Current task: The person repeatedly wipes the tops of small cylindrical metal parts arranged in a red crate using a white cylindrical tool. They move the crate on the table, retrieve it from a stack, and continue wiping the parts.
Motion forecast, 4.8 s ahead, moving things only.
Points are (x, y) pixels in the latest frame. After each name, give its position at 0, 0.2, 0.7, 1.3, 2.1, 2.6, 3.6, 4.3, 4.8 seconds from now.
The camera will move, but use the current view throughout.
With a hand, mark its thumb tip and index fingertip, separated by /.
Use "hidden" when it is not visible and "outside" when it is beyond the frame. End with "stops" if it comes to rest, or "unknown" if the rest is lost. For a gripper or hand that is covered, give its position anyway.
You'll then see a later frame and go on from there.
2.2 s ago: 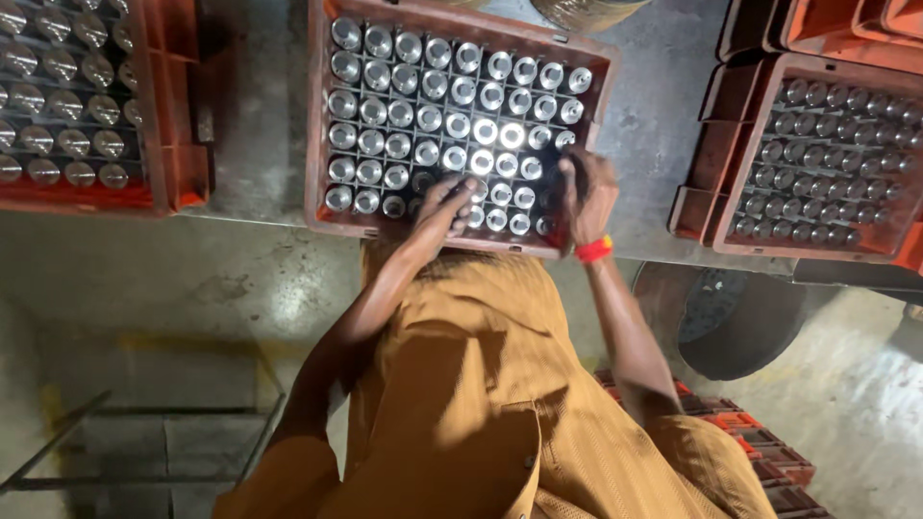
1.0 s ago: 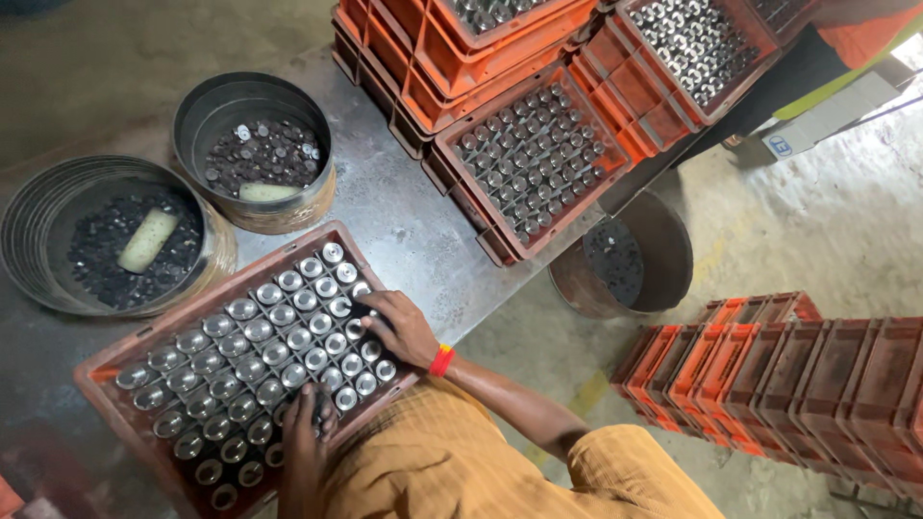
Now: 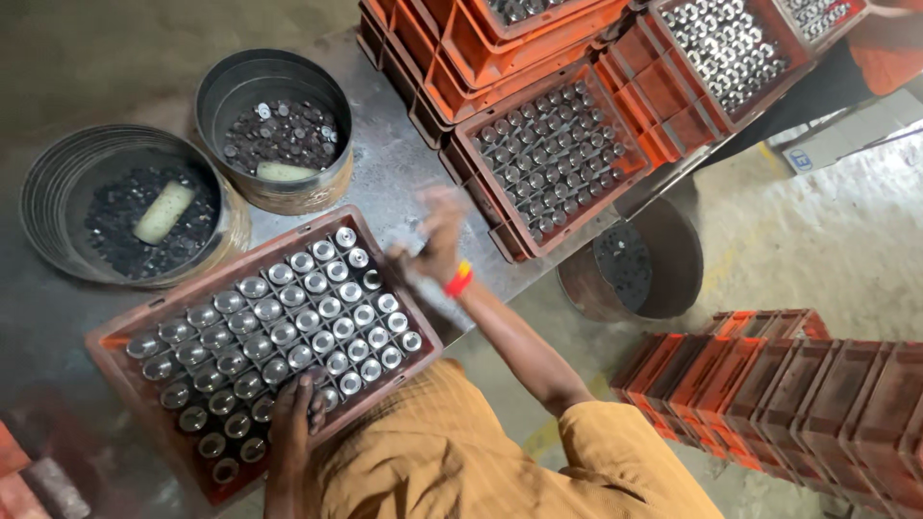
off-white cylindrical tool: (164, 211) (164, 211) (164, 211) hidden hidden hidden hidden (355, 358) (391, 382)
handful of small black caps: (312, 404) (327, 389) (325, 415) (310, 402) (325, 398) (316, 416) hidden hidden hidden
left hand: (307, 376)/(322, 370) (320, 381)/(326, 360) (307, 387)/(329, 373) (290, 383)/(308, 387) (305, 381)/(328, 382) (297, 399)/(316, 400) (201, 202)/(174, 166) (347, 381)/(345, 370) (369, 389)/(398, 397)
right hand: (385, 248)/(401, 224) (337, 394)/(316, 353) (366, 347)/(350, 342) (370, 259)/(359, 253) (366, 280)/(364, 267) (363, 234)/(353, 227) (436, 303)/(436, 285) (391, 368)/(380, 305) (400, 391)/(387, 335)

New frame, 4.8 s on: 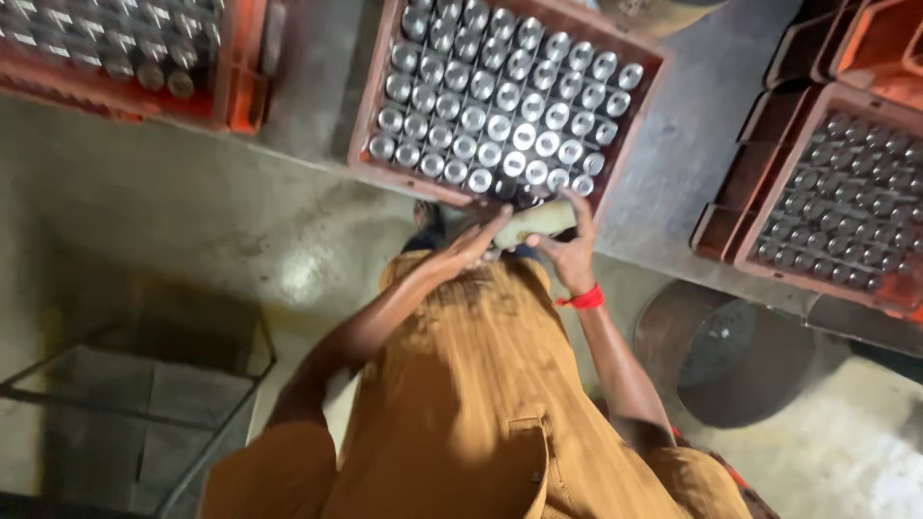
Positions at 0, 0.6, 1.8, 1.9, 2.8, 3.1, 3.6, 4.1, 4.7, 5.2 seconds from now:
red crate of metal cylinders: (505, 98) (512, 118) (511, 135) (509, 134) (508, 143) (509, 146) (510, 142) (507, 128) (512, 117) (514, 124)
off-white cylindrical tool: (534, 222) (599, 217) (611, 153) (604, 154) (675, 106) (685, 92) (717, 75) (643, 60) (640, 66) (608, 101)
left hand: (506, 210)/(509, 239) (394, 102)/(356, 85) (371, 110)/(351, 113) (372, 111)/(347, 111) (375, 113)/(341, 108) (375, 113)/(340, 107) (378, 114)/(347, 109) (383, 110)/(355, 108) (385, 108)/(361, 106) (386, 107)/(361, 102)
right hand: (526, 236)/(560, 189) (582, 225)/(611, 206) (619, 161)/(659, 146) (593, 162)/(613, 139) (644, 115)/(683, 93) (657, 101)/(693, 78) (670, 71)/(721, 48) (615, 49)/(646, 33) (604, 81)/(646, 49) (582, 116)/(606, 89)

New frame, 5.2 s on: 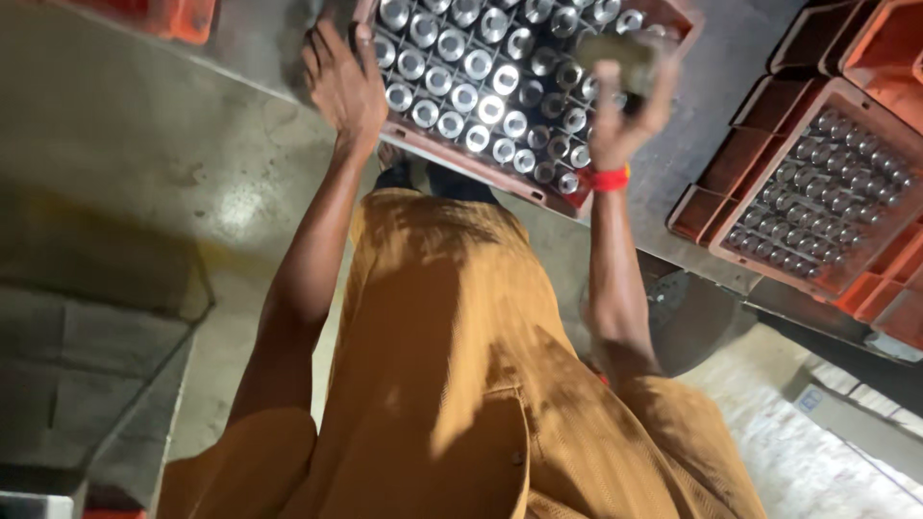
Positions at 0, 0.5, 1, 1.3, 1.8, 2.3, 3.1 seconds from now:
red crate of metal cylinders: (512, 72) (515, 83) (516, 78) (519, 86) (518, 83) (524, 70) (523, 56)
off-white cylindrical tool: (617, 61) (595, 98) (571, 127) (568, 149) (576, 164) (537, 120) (499, 97)
left hand: (362, 27)/(331, 16) (364, 30)/(330, 21) (367, 28)/(335, 23) (369, 28)/(339, 19) (372, 24)/(338, 18) (354, 8)/(323, 2) (357, 20)/(336, 10)
right hand: (586, 73)/(617, 46) (570, 111)/(603, 88) (553, 138)/(583, 117) (540, 158)/(571, 137) (553, 169)/(587, 152) (518, 131)/(545, 107) (471, 117)/(479, 95)

